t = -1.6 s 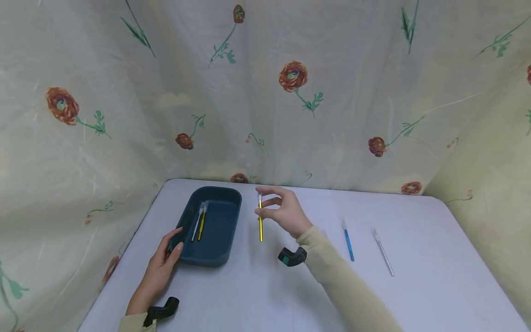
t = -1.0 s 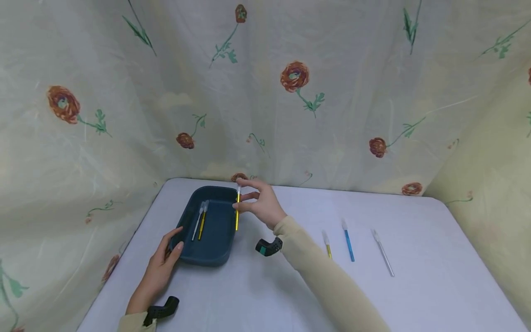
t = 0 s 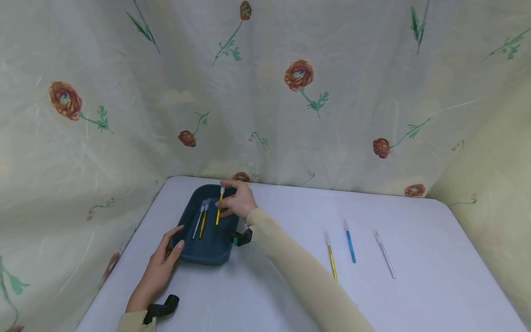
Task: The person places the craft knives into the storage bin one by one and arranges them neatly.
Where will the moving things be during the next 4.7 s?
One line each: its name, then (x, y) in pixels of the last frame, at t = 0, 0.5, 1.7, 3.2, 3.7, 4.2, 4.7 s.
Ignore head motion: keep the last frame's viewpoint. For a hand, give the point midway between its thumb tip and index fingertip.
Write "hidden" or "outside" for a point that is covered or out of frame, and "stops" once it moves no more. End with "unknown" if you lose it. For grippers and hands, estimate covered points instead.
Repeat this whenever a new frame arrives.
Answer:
gold craft knife: (220, 206) (212, 210) (208, 218) stops
right hand: (227, 191) (220, 195) (218, 204) (218, 195) (214, 190) (217, 186) (227, 188)

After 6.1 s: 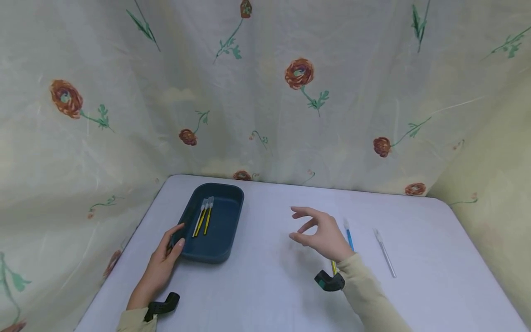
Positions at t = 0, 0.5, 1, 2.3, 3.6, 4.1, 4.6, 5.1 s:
gold craft knife: (334, 263) (334, 263) (334, 263) (333, 255) (335, 253) (336, 256) (334, 255) (332, 251)
right hand: (294, 219) (320, 224) (330, 232) (326, 238) (329, 237) (329, 237) (329, 236) (327, 230)

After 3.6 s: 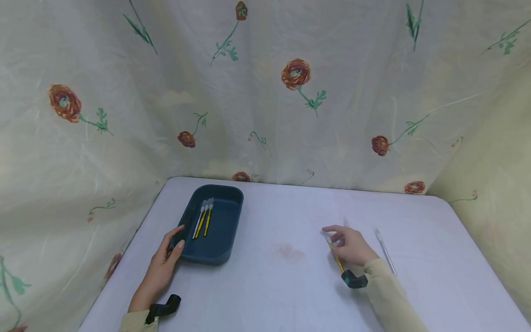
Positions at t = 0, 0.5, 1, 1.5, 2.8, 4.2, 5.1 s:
gold craft knife: (334, 253) (335, 255) (333, 255) (330, 250) (317, 244) (291, 228) (264, 219)
right hand: (329, 237) (329, 237) (328, 235) (327, 229) (316, 222) (293, 209) (268, 200)

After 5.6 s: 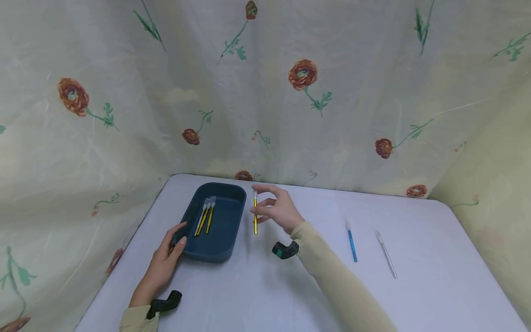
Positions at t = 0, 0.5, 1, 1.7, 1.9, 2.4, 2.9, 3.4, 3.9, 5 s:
gold craft knife: (256, 213) (242, 209) (230, 204) (217, 210) (215, 212) stops
right hand: (258, 195) (245, 193) (236, 189) (223, 196) (222, 199) (222, 202) (223, 203) (223, 202) (220, 197) (233, 197)

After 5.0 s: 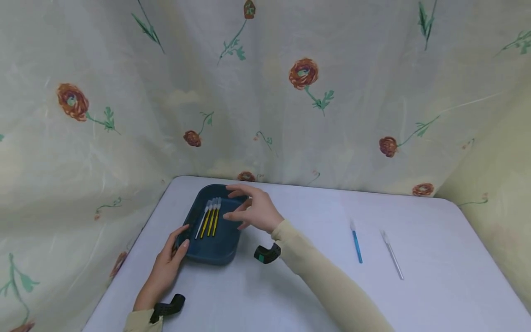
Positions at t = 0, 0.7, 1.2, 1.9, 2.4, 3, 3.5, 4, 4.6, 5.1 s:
right hand: (234, 199) (258, 212) (286, 216) (322, 216) (337, 215) (349, 218) (359, 220) (356, 224) (351, 224) (348, 225)

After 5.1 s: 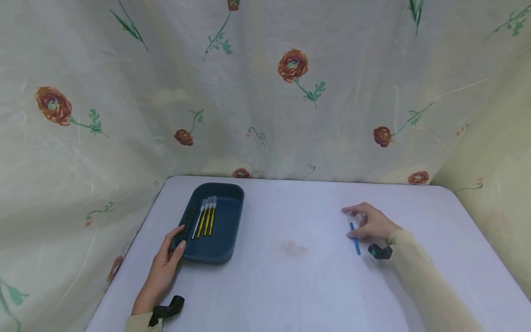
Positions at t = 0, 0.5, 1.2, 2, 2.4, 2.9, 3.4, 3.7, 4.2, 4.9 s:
blue craft knife: (353, 234) (355, 235) (358, 237) (359, 237) (356, 235) (346, 232) (332, 228) (323, 229) (304, 231) (274, 229)
right hand: (345, 218) (346, 219) (350, 220) (352, 219) (349, 215) (338, 212) (326, 210) (317, 211) (300, 212) (275, 208)

